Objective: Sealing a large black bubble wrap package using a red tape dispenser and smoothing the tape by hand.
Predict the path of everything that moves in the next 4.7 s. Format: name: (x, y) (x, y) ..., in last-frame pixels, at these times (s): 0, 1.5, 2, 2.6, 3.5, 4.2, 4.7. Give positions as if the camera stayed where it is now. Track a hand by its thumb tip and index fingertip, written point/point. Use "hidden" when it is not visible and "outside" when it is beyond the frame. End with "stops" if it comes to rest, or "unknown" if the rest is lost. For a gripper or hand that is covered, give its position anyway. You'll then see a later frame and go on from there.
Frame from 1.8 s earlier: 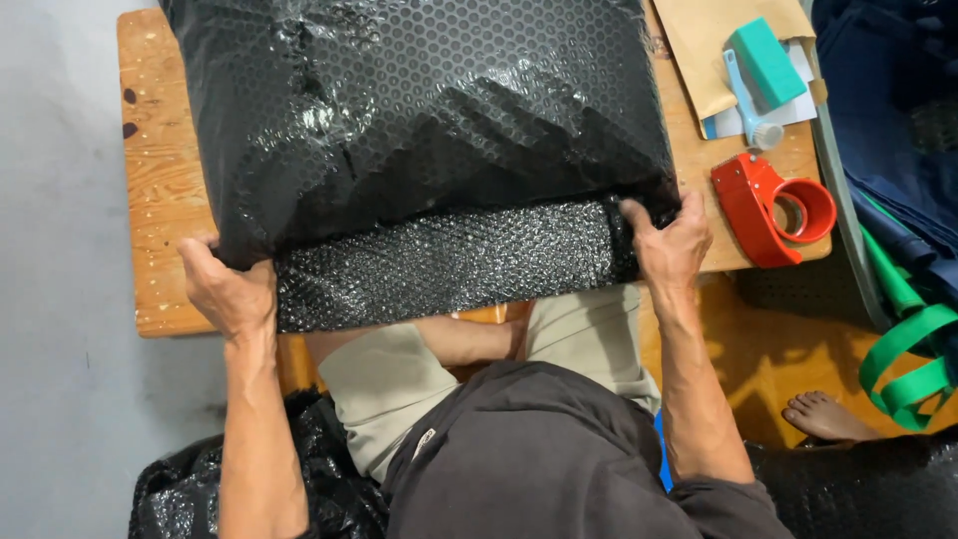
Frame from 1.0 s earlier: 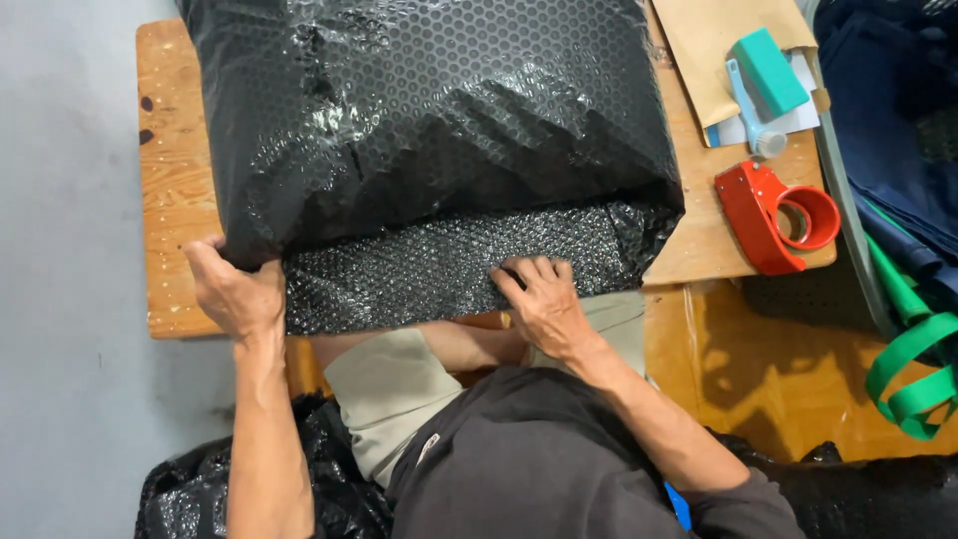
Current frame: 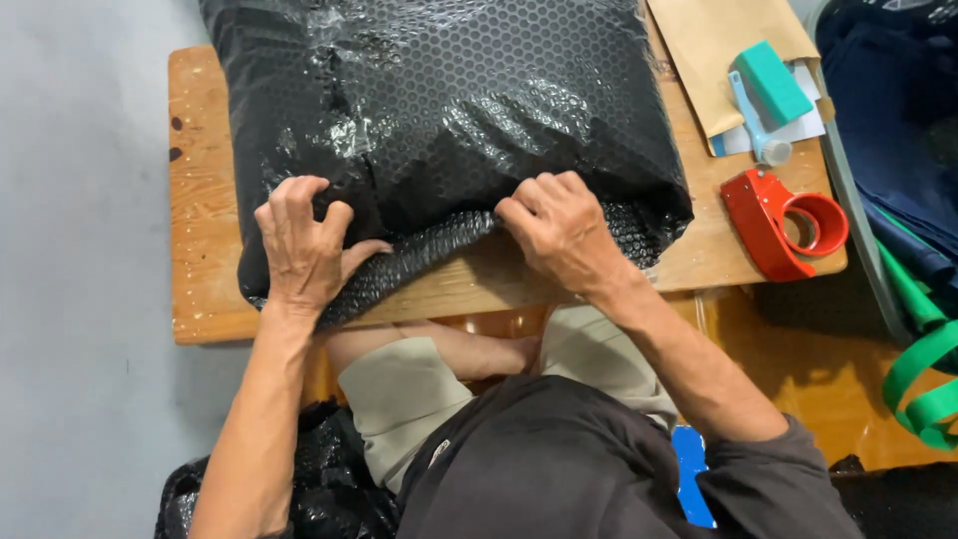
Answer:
large black bubble wrap package: (449, 120) (426, 123) (422, 118) (424, 113) stops
left hand: (387, 244)/(339, 222) (497, 193)/(483, 173) (411, 171)/(407, 161) (434, 189)/(421, 182) (426, 183)/(413, 182) (396, 211)/(388, 201) (391, 192)/(381, 191)
right hand: (497, 205)/(508, 212) (488, 218)/(496, 215) (491, 191)/(498, 186) (490, 172)/(506, 173) (527, 168)/(545, 145) (525, 165)/(541, 147) (556, 164)/(554, 147)

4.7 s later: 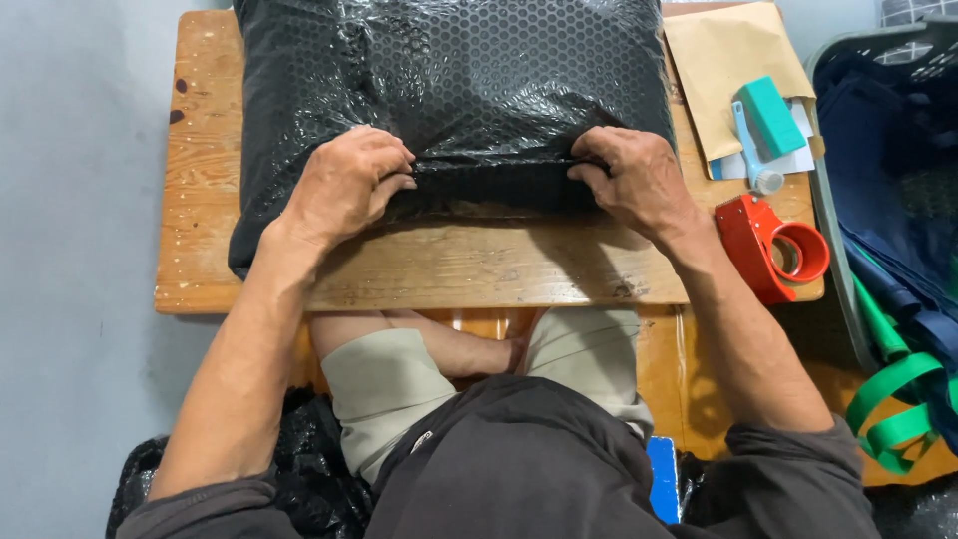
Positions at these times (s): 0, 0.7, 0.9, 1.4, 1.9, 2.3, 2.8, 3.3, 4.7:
left hand: (410, 180)/(401, 177) (404, 175)/(396, 171) (404, 177)/(397, 172) (406, 180)/(400, 175) (413, 189)/(393, 139) (391, 185)/(385, 146) (391, 201)/(391, 176) (367, 213)/(378, 217) (367, 179)/(347, 187)
right hand: (574, 171)/(574, 154) (575, 149)/(590, 143) (580, 152)/(589, 151) (579, 155)/(562, 166) (577, 143)/(557, 152) (575, 148)/(554, 152) (577, 150)/(554, 151) (579, 149)/(557, 147) (541, 148)/(564, 154)

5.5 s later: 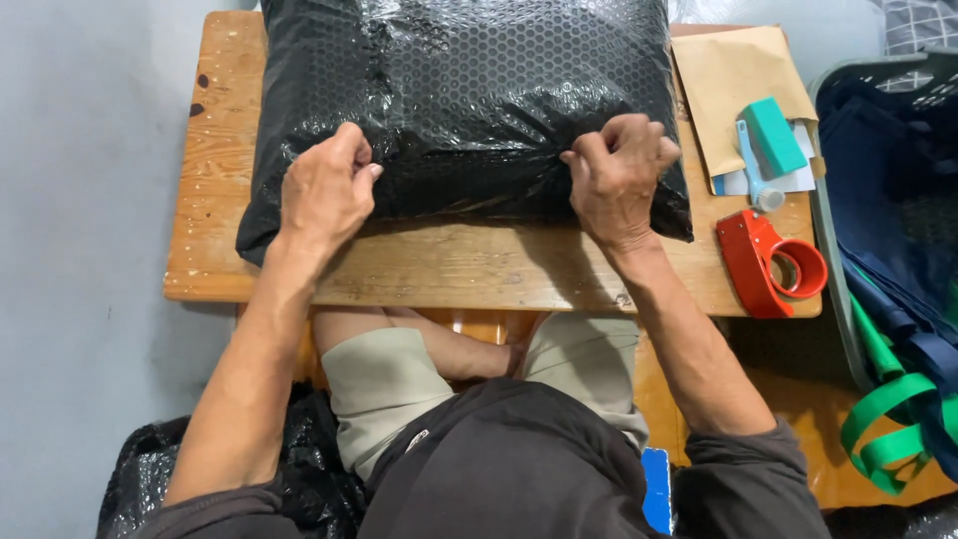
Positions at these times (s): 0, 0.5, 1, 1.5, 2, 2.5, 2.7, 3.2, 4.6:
large black bubble wrap package: (467, 102) (468, 106) (460, 106) (473, 114) (458, 117) (461, 121) (460, 120) (453, 122) (458, 110)
small piece of clear tape: hidden hidden hidden hidden hidden hidden hidden (688, 335) (580, 160)
left hand: (377, 173)/(364, 166) (391, 158)/(393, 173) (471, 165)/(383, 133) (453, 177)/(456, 162) (545, 164)/(461, 142) (549, 161)/(464, 139) (549, 158)/(462, 139) (556, 157)/(463, 134) (558, 163)/(467, 134)
right hand: (559, 140)/(582, 153) (578, 152)/(563, 150) (571, 154)/(595, 135) (607, 151)/(606, 143) (804, 337)/(797, 335) (707, 342)/(684, 333) (702, 328)/(692, 326) (687, 340)/(680, 340) (586, 175)/(577, 166)

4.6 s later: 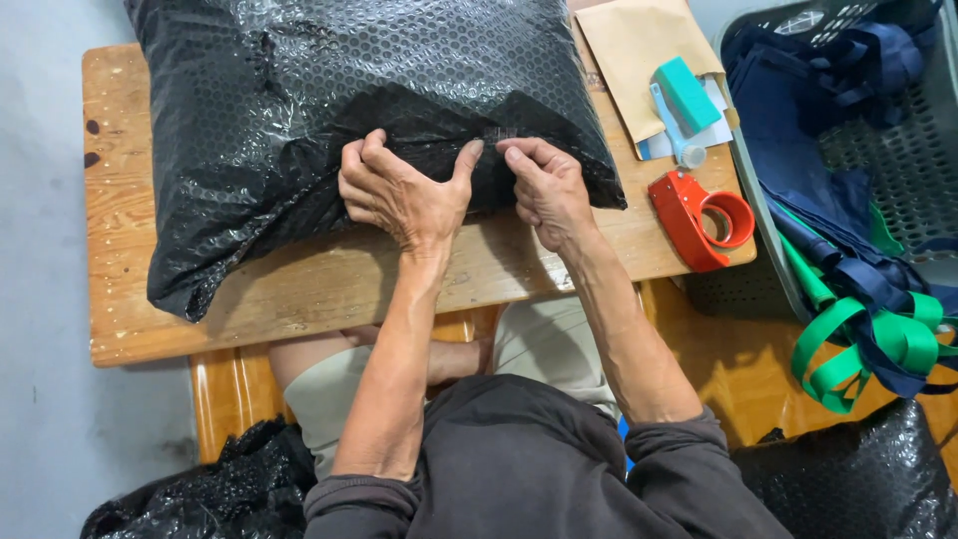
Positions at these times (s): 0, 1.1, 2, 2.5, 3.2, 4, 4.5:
right hand: (511, 150)/(501, 144) (524, 138)/(523, 131) (498, 143)/(496, 140) (487, 156)/(492, 143) (482, 142)/(574, 96) (507, 99)/(586, 55) (483, 142)/(563, 55)

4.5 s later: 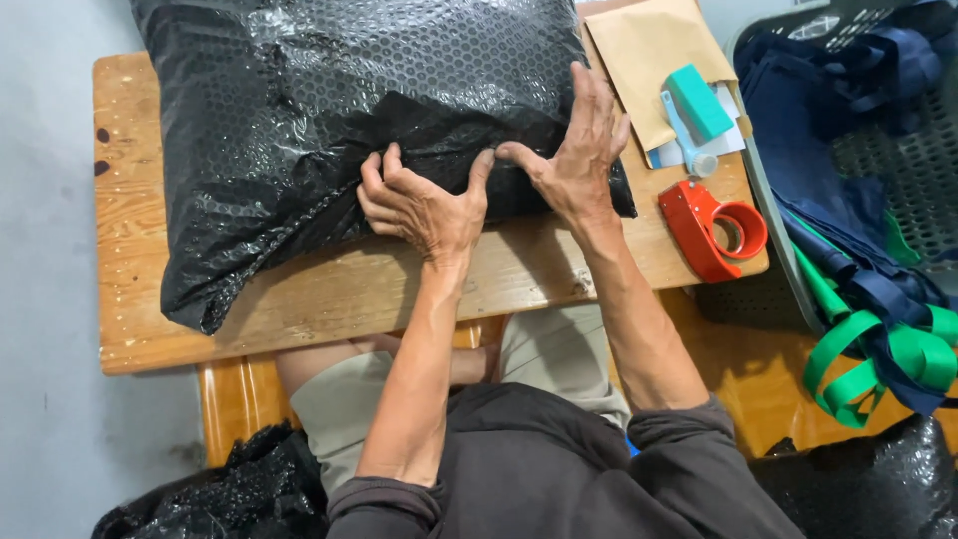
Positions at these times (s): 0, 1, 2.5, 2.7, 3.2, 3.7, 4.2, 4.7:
large black bubble wrap package: (377, 114) (375, 111) (380, 107) (389, 114) (380, 116) (387, 117) (385, 122) (392, 127)
left hand: (489, 149)/(397, 148) (474, 146)/(393, 147) (456, 160)/(401, 145) (386, 193)/(365, 178) (304, 209)/(289, 191) (329, 228)/(305, 190) (307, 218)/(305, 191) (303, 202)/(309, 168)
right hand: (493, 153)/(576, 67) (480, 157)/(516, 43) (573, 121)/(594, 73) (661, 199)/(713, 168) (678, 242)/(715, 225) (681, 238)/(717, 220) (678, 239)/(714, 217) (692, 247)/(725, 235)

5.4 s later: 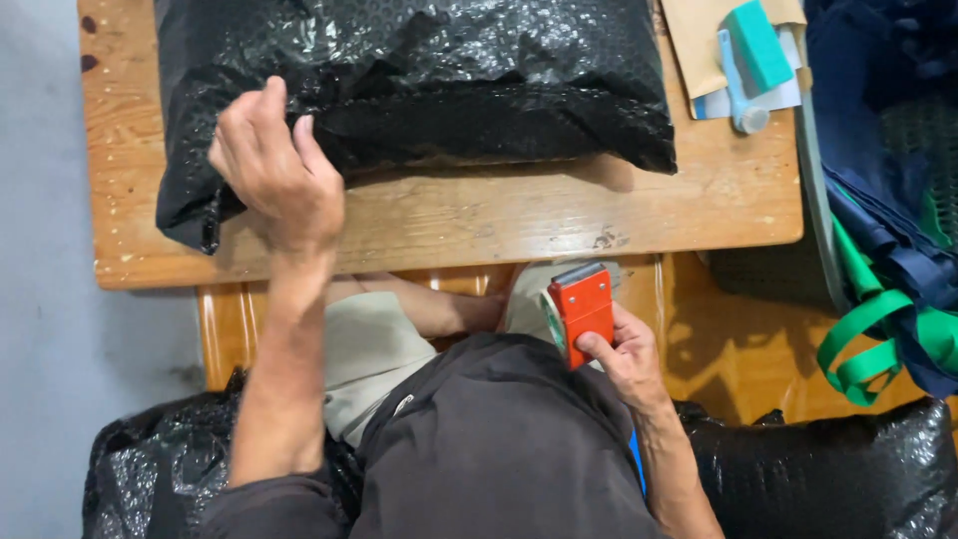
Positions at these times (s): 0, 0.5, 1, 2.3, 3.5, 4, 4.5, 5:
red tape dispenser: (581, 313) (527, 328) (513, 333) (508, 337) (516, 336) (509, 332) (530, 327) (594, 326)
left hand: (307, 123)/(283, 80) (482, 261)/(461, 218) (482, 267)/(457, 229) (477, 260)/(455, 235) (470, 259)/(448, 229) (477, 263)/(453, 229) (517, 277)/(504, 247) (584, 290)/(598, 270)
right hand: (582, 341)/(579, 307) (540, 344)/(546, 330) (511, 357)/(516, 345) (493, 358)/(515, 358) (503, 354)/(512, 358) (507, 350)/(522, 355) (516, 339)/(528, 349) (561, 333)/(568, 340)

